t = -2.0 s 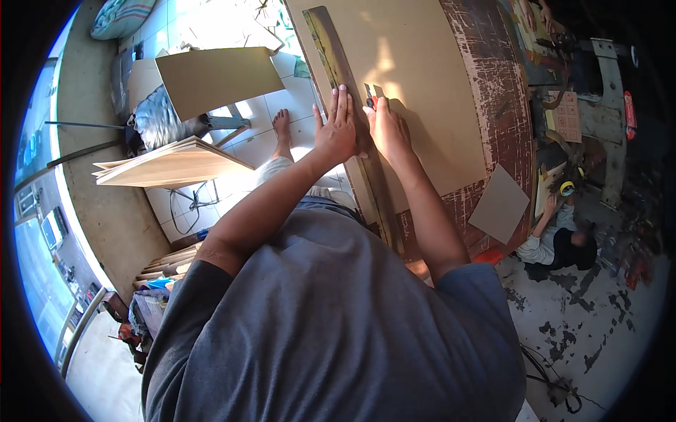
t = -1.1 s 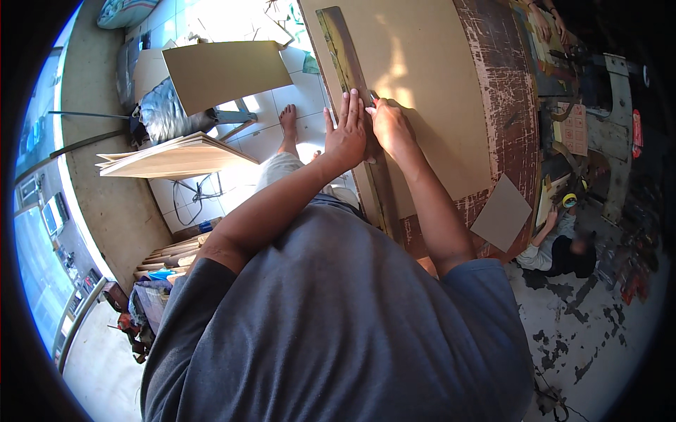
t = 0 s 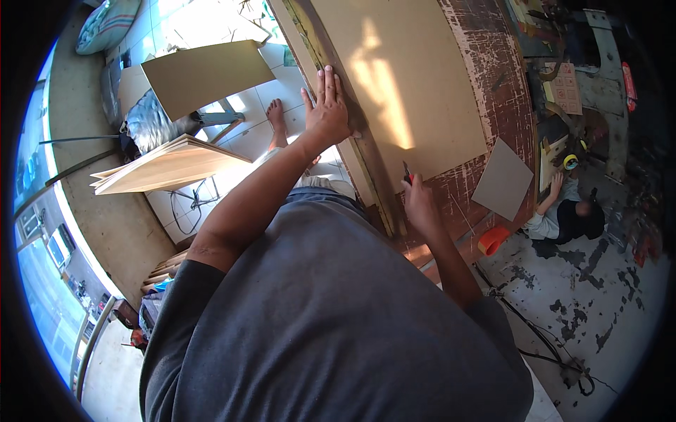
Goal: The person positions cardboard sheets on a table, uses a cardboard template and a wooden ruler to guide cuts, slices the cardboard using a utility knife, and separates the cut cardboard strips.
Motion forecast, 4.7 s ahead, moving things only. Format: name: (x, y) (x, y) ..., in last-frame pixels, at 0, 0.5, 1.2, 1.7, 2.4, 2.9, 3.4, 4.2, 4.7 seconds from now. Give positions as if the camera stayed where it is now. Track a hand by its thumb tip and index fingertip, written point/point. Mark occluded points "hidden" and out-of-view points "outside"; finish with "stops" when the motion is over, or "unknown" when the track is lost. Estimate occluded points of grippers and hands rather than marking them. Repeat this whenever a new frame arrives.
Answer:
red utility knife: (408, 176) (355, 65) (364, 105) (404, 208) (354, 66) (351, 68) (377, 134) (394, 128) (347, 57)
right hand: (402, 184)/(412, 184) (350, 71)/(360, 77) (360, 110)/(371, 116) (401, 213)/(410, 213) (348, 72)/(360, 78) (345, 71)/(356, 78) (371, 140)/(383, 144) (390, 134)/(399, 141) (341, 59)/(351, 66)

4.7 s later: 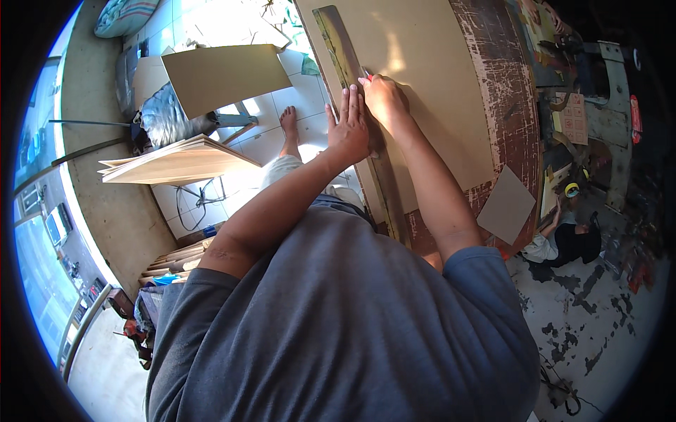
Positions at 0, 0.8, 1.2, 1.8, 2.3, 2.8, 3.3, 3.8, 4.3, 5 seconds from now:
red utility knife: (369, 77) (384, 131) (402, 192) (420, 215) (400, 228) (403, 237) (402, 224) (399, 226) (400, 197) (393, 166)
long wooden ruler: (373, 131) (373, 131) (373, 131) (373, 131) (373, 131) (373, 131) (373, 131) (373, 131) (353, 93) (334, 58)
large cardboard sheet: (421, 80) (421, 80) (421, 80) (421, 80) (421, 80) (406, 85) (403, 75) stops
left hand: (375, 152)/(357, 95) (373, 152)/(358, 96) (374, 153)/(356, 94) (369, 152)/(353, 91) (368, 153)/(352, 92) (370, 151)/(352, 90) (369, 151)/(354, 89) (370, 146)/(353, 90) (334, 65)/(330, 52) outside
right hand: (364, 79)/(372, 86) (380, 135)/(390, 142) (395, 196)/(404, 199) (411, 215)/(411, 221) (407, 210)/(409, 211) (417, 207)/(419, 207) (396, 222)/(406, 220) (385, 226)/(408, 216) (384, 202)/(404, 190) (381, 163)/(399, 162)

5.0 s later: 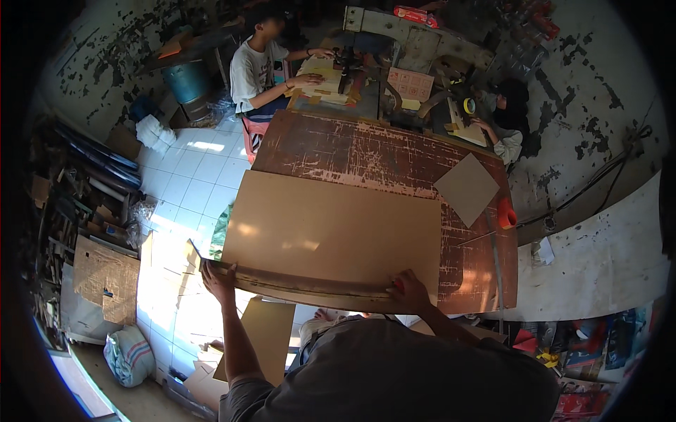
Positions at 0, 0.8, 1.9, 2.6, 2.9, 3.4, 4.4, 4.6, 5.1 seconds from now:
red utility knife: (398, 284) (449, 262) (403, 298) (408, 293) (409, 294) (411, 295) (403, 295) stops
long wooden ruler: (301, 286) (312, 289) (329, 290) (317, 291) (317, 289) (319, 290) (327, 288) stops
left hand: (235, 267)/(209, 259) (229, 258)/(212, 255) (243, 267)/(225, 264) (246, 273)/(227, 269) (247, 272)/(229, 268) (248, 272)/(230, 268) (269, 276)/(241, 273) (307, 289)/(265, 277) (312, 289)/(267, 279)
right hand: (392, 291)/(398, 277) (439, 265)/(442, 268) (400, 303)/(397, 287) (403, 296)/(401, 280) (404, 297)/(402, 280) (404, 296)/(403, 281) (399, 300)/(397, 284) stops

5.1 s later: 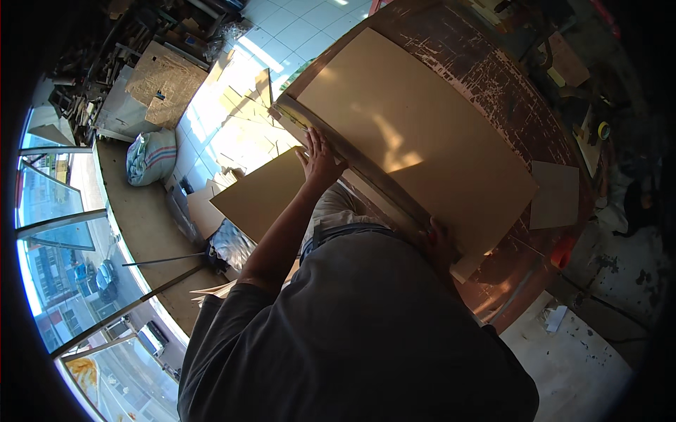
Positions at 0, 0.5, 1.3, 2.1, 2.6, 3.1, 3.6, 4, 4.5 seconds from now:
red utility knife: (428, 234) (442, 213) (310, 100) (369, 145) (437, 211) (317, 99) (312, 105) (393, 174) (400, 156)
left hand: (354, 165)/(317, 128) (366, 169)/(321, 130) (372, 170)/(324, 130) stops
right hand: (421, 233)/(433, 218) (431, 213)/(439, 200) (316, 105)/(322, 105) (380, 153)/(382, 150) (441, 209)/(448, 207) (324, 105)/(332, 103) (323, 113)/(329, 110) (405, 182)/(410, 181) (406, 166)/(415, 165)

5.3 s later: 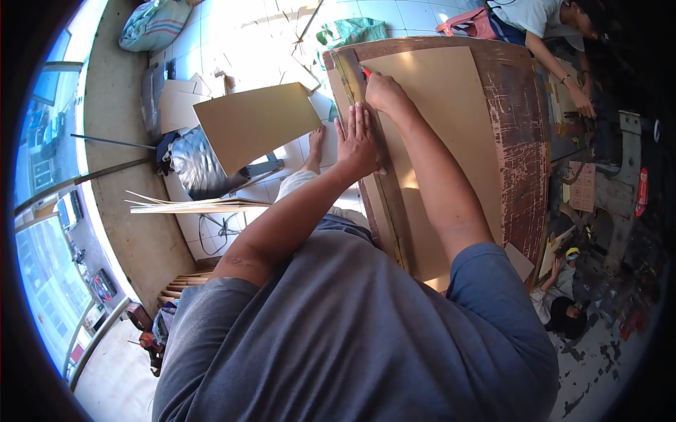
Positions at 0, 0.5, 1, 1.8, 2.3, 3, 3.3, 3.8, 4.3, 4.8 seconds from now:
red utility knife: (367, 73) (408, 206) (416, 150) (368, 80) (406, 191) (373, 67) (364, 70) (377, 99) (400, 176) (421, 264)
right hand: (373, 88)/(377, 86) (411, 216)/(416, 215) (417, 162)/(424, 163) (375, 95)/(379, 92) (406, 201)/(413, 203) (374, 78)/(381, 79) (369, 82)/(373, 81) (383, 114)/(385, 111) (405, 185)/(406, 183) (424, 271)/(424, 268)

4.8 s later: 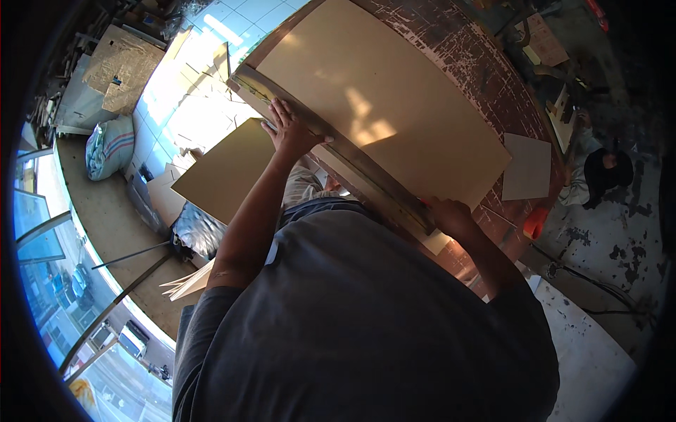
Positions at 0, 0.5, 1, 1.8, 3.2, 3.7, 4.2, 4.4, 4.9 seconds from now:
red utility knife: (425, 203) (446, 195) (411, 189) (438, 167) (483, 131) (483, 131) (483, 131) (483, 131) hidden
long wooden ruler: (340, 149) (340, 149) (343, 153) (350, 125) (432, 69) stops
long cardboard strip: hidden (335, 172) (335, 172) (339, 165) (343, 158) (339, 148) (326, 143) (356, 132) (386, 83)
left hand: (330, 142)/(281, 101) (325, 143)/(278, 101) (317, 138)/(278, 107) (291, 123)/(265, 105) (237, 77)/(239, 83) (217, 51)/(223, 55) (187, 54)/(190, 53) (198, 48)/(203, 43) (245, 79)/(247, 9)
right hand: (433, 207)/(434, 205) (433, 200)/(438, 196) (393, 204)/(410, 191) (414, 170)/(427, 178) (378, 167)/(391, 149) (374, 182)/(389, 170) (383, 220)/(400, 175) (417, 211)/(436, 165) (480, 162)/(493, 112)

